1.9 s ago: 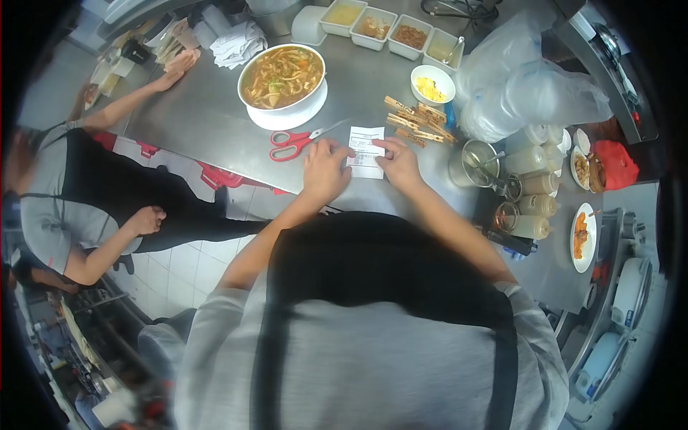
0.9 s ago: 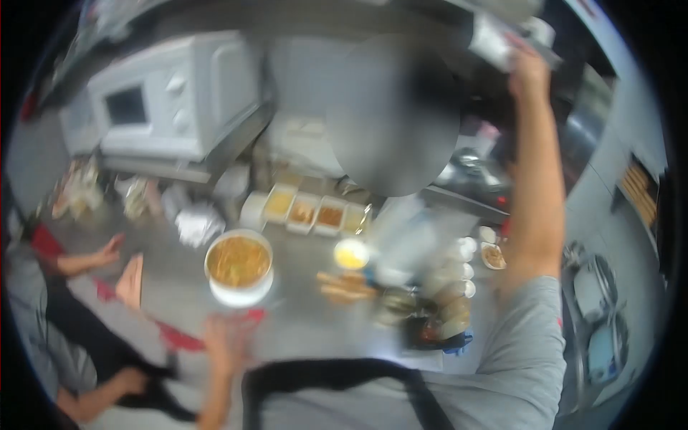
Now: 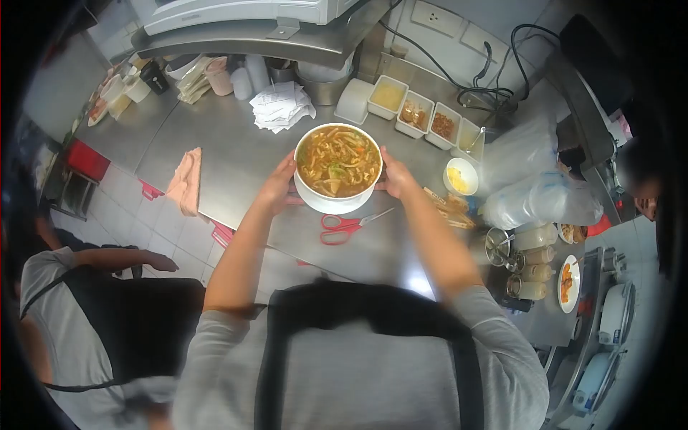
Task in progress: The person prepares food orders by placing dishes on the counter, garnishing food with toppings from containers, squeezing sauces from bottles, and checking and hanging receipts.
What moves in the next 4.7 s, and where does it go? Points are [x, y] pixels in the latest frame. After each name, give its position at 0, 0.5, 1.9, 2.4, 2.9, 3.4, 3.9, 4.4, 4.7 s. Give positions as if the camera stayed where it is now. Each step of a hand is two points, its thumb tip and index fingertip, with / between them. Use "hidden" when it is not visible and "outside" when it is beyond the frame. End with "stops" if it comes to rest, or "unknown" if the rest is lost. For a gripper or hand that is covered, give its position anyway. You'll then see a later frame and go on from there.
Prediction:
white soup bowl on saucer: [338, 164] [340, 166] [565, 329] [554, 323] [543, 307] [548, 301] [560, 282] [562, 276] [562, 276]
left hand: [295, 160]/[297, 153] [297, 157]/[298, 148] [573, 320]/[568, 309] [550, 318]/[549, 307] [537, 310]/[534, 302] [535, 327]/[532, 314] [549, 304]/[545, 293] [548, 301]/[543, 287] [551, 333]/[555, 319]
right hand: [383, 147]/[370, 152] [387, 152]/[377, 148] [587, 336]/[582, 324] [574, 325]/[569, 317] [562, 303]/[555, 301] [563, 307]/[562, 305] [570, 309]/[570, 306] [576, 308]/[570, 303] [571, 315]/[567, 312]

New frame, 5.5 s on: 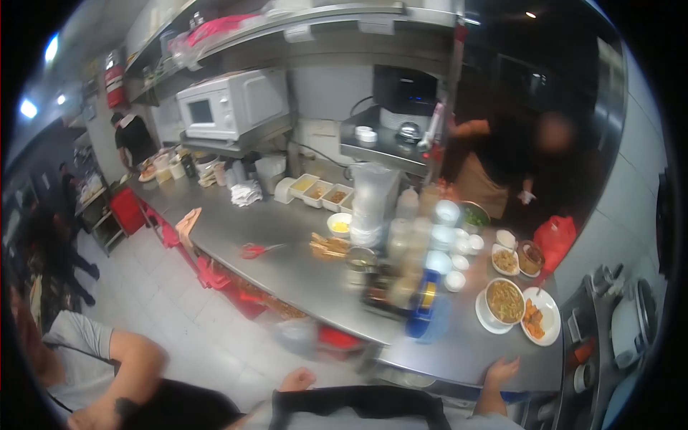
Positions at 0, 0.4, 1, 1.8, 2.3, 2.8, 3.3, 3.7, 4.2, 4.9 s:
white paper receipt: [376, 26] [376, 26] [376, 26] [376, 26] [376, 26] [328, 100] [289, 259] [293, 263] [354, 43] [361, 23]
left hand: [314, 379]/[313, 378] [326, 347]/[326, 335] [285, 263]/[285, 247] [293, 275]/[298, 259] [281, 263]/[282, 255] [273, 261]/[272, 252] [276, 266]/[277, 258] [273, 265]/[272, 256] [272, 262]/[268, 246] [267, 260]/[263, 244]
right hand: [505, 362]/[519, 359] [501, 358]/[517, 353] [485, 375]/[499, 376] [416, 388]/[406, 394] [347, 106]/[351, 104] [321, 89]/[326, 77] [296, 270]/[296, 260] [298, 271]/[298, 260] [359, 46]/[354, 42] [355, 23]/[352, 13]

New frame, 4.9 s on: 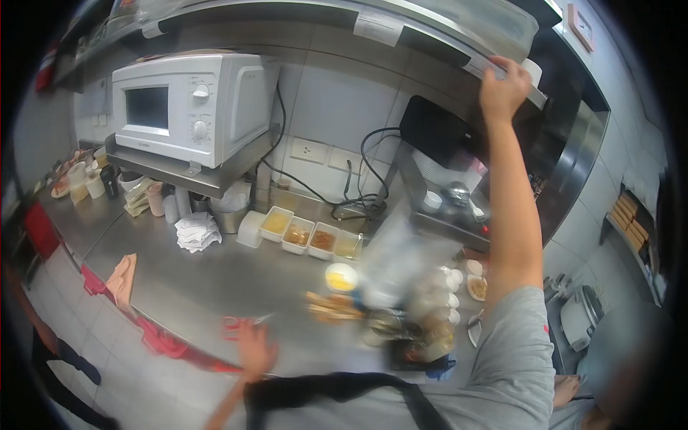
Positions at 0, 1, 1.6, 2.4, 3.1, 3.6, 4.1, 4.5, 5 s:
white paper receipt: [377, 28] [432, 58] [442, 61] [440, 61] [440, 61] [440, 59] hidden hidden hidden
right hand: [487, 68]/[490, 55] [445, 69]/[451, 46] [458, 72]/[463, 50] [448, 74]/[460, 50] [440, 74]/[460, 48] [438, 74]/[458, 47] unknown

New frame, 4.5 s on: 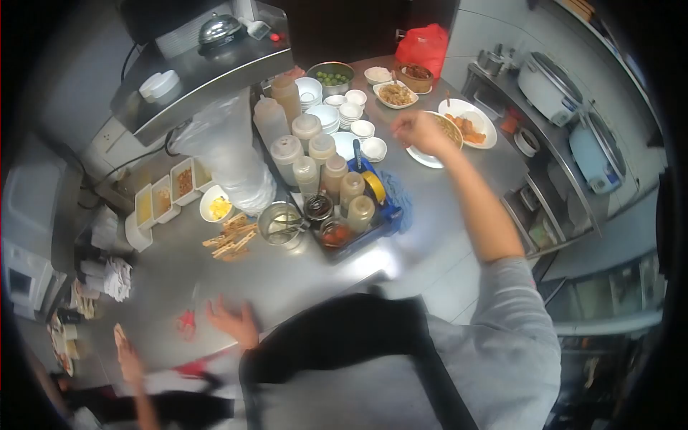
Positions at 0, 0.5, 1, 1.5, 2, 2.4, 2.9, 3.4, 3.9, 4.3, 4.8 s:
small white sauce dish: hidden [362, 125] [350, 103] [372, 113] stops
small white sauce dish: hidden hidden [351, 101] [372, 112] [371, 115] [380, 111] [382, 129] stops
squeeze bottle of brown sauce: [285, 97] [285, 97] [285, 97] [285, 97] [285, 97] [285, 97] [285, 97] [274, 90] [388, 87] [398, 89] [402, 85]
left hand: [243, 303]/[219, 296] [255, 286]/[235, 280] unknown
right hand: [397, 136]/[395, 130] [363, 140]/[363, 129] [350, 117]/[351, 105] [367, 121]/[374, 119] [377, 117]/[383, 117] [384, 110]/[384, 107] [383, 121]/[386, 117] [281, 108]/[275, 91] [402, 90]/[387, 78] [392, 92]/[387, 89] [395, 87]/[393, 86]

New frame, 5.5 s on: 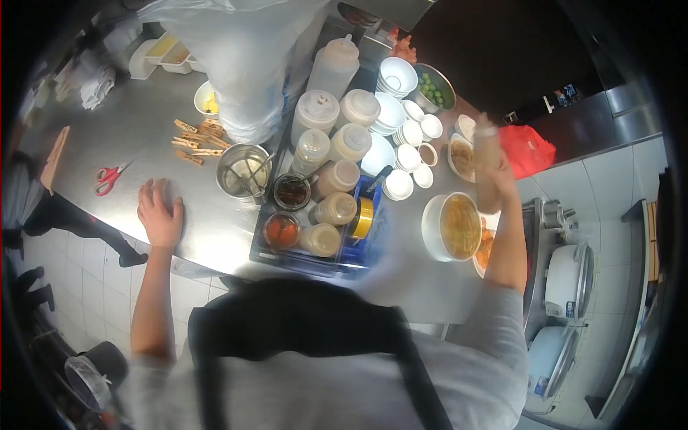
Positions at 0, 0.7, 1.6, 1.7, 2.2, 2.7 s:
squeeze bottle of brown sauce: [487, 163] [380, 64] stops
squeeze bottle of pale amber sauce: [350, 144] [350, 144] [457, 115] [471, 113] [467, 155] [466, 176]
right hand: [484, 162]/[491, 140] [366, 82]/[391, 51] [456, 126]/[469, 83] [463, 121]/[477, 99] [462, 153]/[474, 136] [447, 177]/[449, 168]

